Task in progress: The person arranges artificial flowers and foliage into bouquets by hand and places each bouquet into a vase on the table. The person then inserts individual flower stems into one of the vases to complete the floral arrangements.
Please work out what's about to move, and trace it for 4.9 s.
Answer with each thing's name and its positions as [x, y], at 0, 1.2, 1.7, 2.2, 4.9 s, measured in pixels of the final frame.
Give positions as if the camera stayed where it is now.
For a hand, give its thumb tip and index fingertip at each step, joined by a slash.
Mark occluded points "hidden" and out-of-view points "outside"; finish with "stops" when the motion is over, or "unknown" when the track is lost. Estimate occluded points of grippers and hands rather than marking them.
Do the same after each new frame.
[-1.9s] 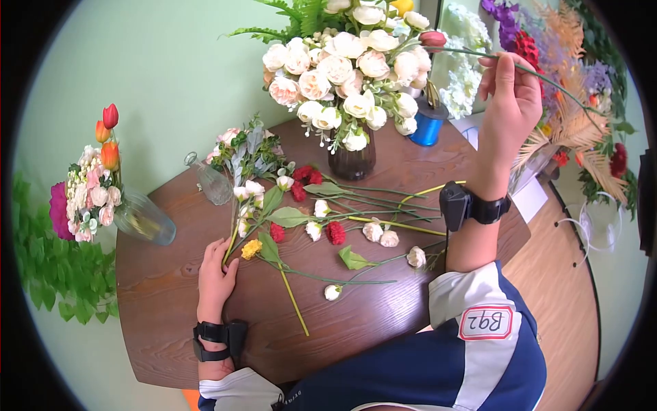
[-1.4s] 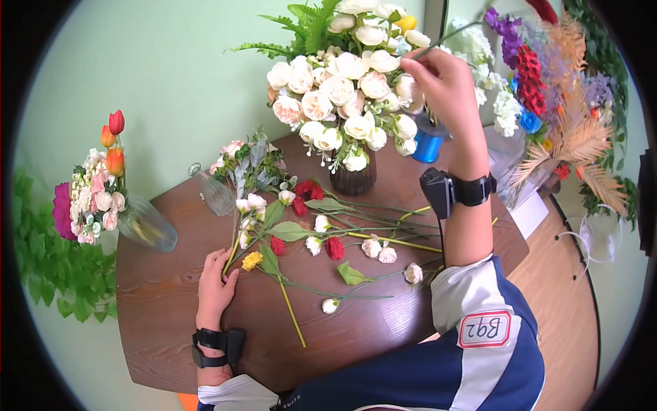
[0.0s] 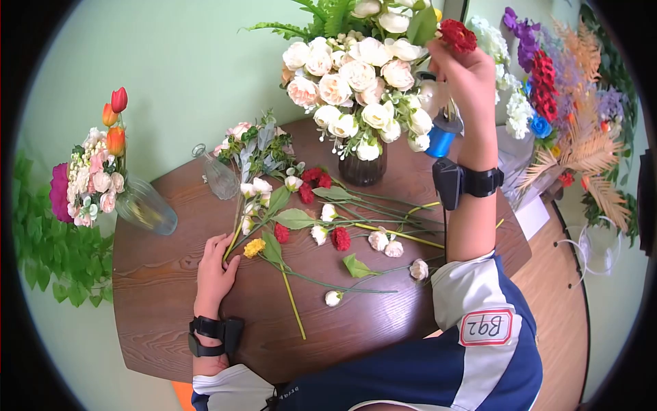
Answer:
red flower with green stem: [458, 36] [458, 54] [464, 65] [448, 80] [479, 41]
right hand: [428, 52]/[425, 47] [447, 59]/[453, 61] [449, 63]/[454, 75] [427, 76]/[438, 78] [427, 78]/[453, 70]

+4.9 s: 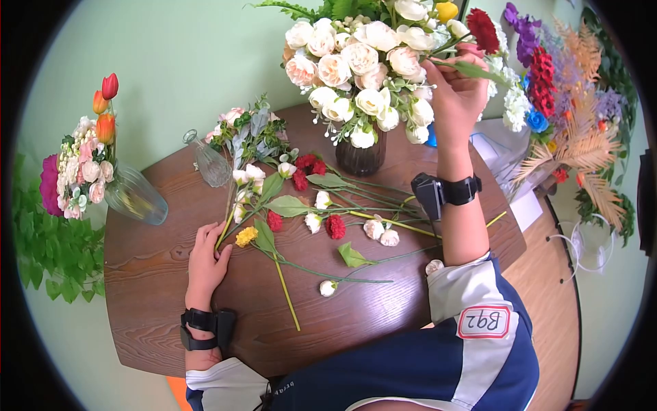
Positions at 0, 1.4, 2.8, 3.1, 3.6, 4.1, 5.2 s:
red flower with green stem: [483, 31] [435, 29] stops
red flower with green stem: [335, 227] [335, 227] [312, 183] [490, 133] [353, 164] [368, 146] [606, 106]
right hand: [428, 65]/[454, 58] [422, 72]/[419, 66] [334, 182]/[328, 175] [421, 148]/[408, 134] [346, 189]/[335, 171] [358, 178]/[357, 167] [535, 70]/[523, 55]

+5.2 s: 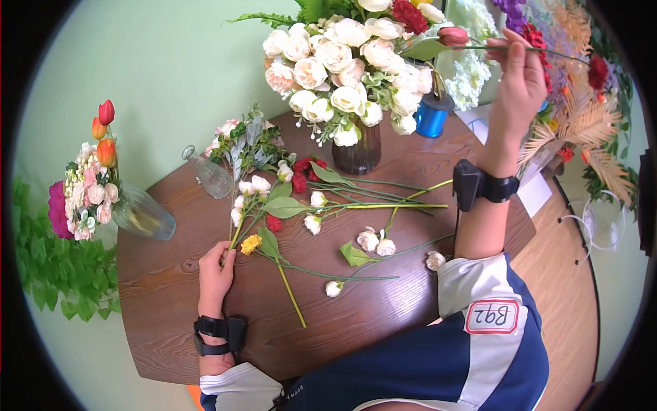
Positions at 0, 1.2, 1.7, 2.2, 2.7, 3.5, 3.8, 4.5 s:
red flower with green stem: [597, 72] outside outside outside outside outside outside outside
white flower cluster sprig with leaf: [247, 204] hidden [238, 205] [235, 209] [234, 209] [235, 207] [236, 207] hidden
right hand: [519, 44]/[505, 31] [411, 25]/[405, 8] [409, 30]/[405, 12] [404, 26]/[394, 13] [409, 27]/[395, 8] [411, 28]/[404, 18] [467, 2]/[451, 0] [439, 3]/[427, 1]

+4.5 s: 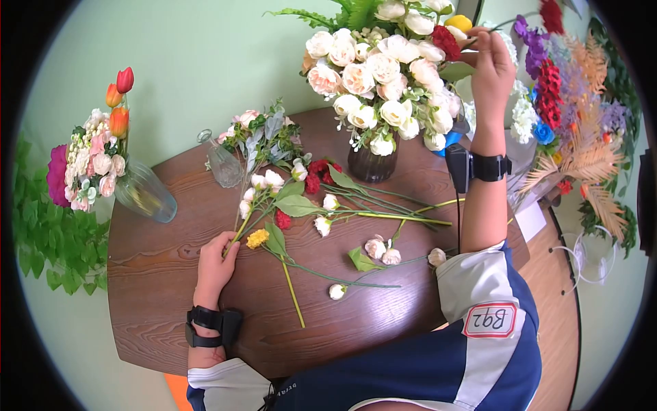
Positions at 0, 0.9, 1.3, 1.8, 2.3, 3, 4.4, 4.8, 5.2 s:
red flower with green stem: [551, 15] [538, 48] [531, 63] [487, 48] [488, 48] [467, 46] [456, 53] [462, 70] [462, 63]
right hand: [481, 35]/[470, 31] [455, 36]/[448, 25] [454, 69]/[449, 63] [430, 83]/[427, 80] [436, 79]/[437, 71] [430, 82]/[433, 75] [430, 79]/[434, 73] [434, 81]/[438, 70] [440, 80]/[445, 75]

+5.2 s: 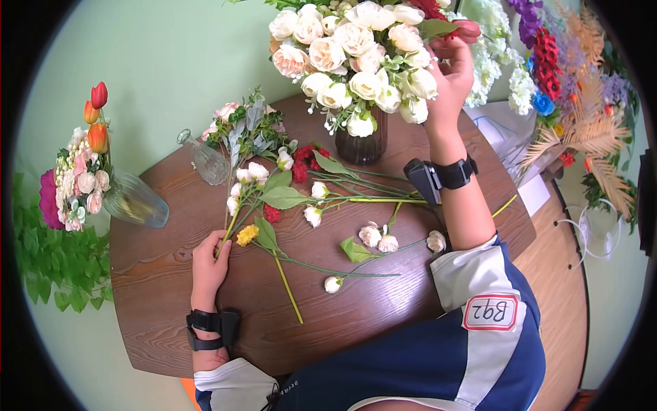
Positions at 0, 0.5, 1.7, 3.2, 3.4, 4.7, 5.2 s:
red flower with green stem: [271, 213] [271, 213] [271, 213] [232, 143] [227, 161] [250, 24] [246, 55]
white flower cluster sprig with leaf: [242, 191] [242, 192] [242, 191] [210, 183] [210, 181] [210, 168] [272, 222]
two-bloom white sprig with yellow-green stem: [354, 199] [354, 199] [354, 199] [333, 179] [333, 174] [342, 203] [342, 203]
left hand: [228, 243]/[225, 237] [228, 243]/[226, 237] [228, 242]/[226, 237] [206, 232]/[208, 234] [207, 232]/[208, 233] [193, 233]/[193, 238] [236, 248]/[232, 251]
right hand: [424, 49]/[429, 43] [444, 48]/[444, 44] [488, 33]/[471, 22] [337, 176]/[339, 167] [346, 167]/[344, 159] [332, 144]/[340, 148] [326, 146]/[331, 149]

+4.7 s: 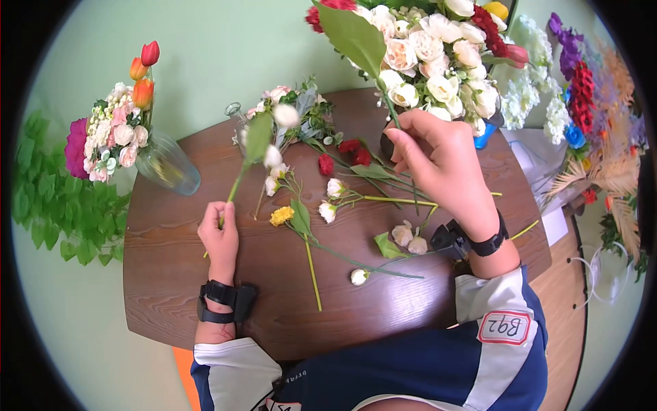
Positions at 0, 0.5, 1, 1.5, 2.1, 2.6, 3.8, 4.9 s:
red flower with green stem: [326, 12] [316, 41] [317, 30] [343, 11] [542, 60] hidden hidden [482, 8]
white flower cluster sprig with leaf: [257, 144] [309, 207] [262, 164] [261, 165] [242, 161] [281, 187] stops
left hand: [227, 203]/[226, 209] [269, 226]/[264, 228] [237, 206]/[239, 210] [238, 207]/[239, 211] [225, 204]/[226, 205] [250, 212]/[249, 218] stops
right hand: [394, 137]/[401, 142] [385, 139]/[389, 142] [385, 147]/[380, 157] [394, 146]/[390, 165] [608, 119]/[595, 126] [616, 142]/[605, 128] [636, 167]/[622, 137] [454, 54]/[463, 62]

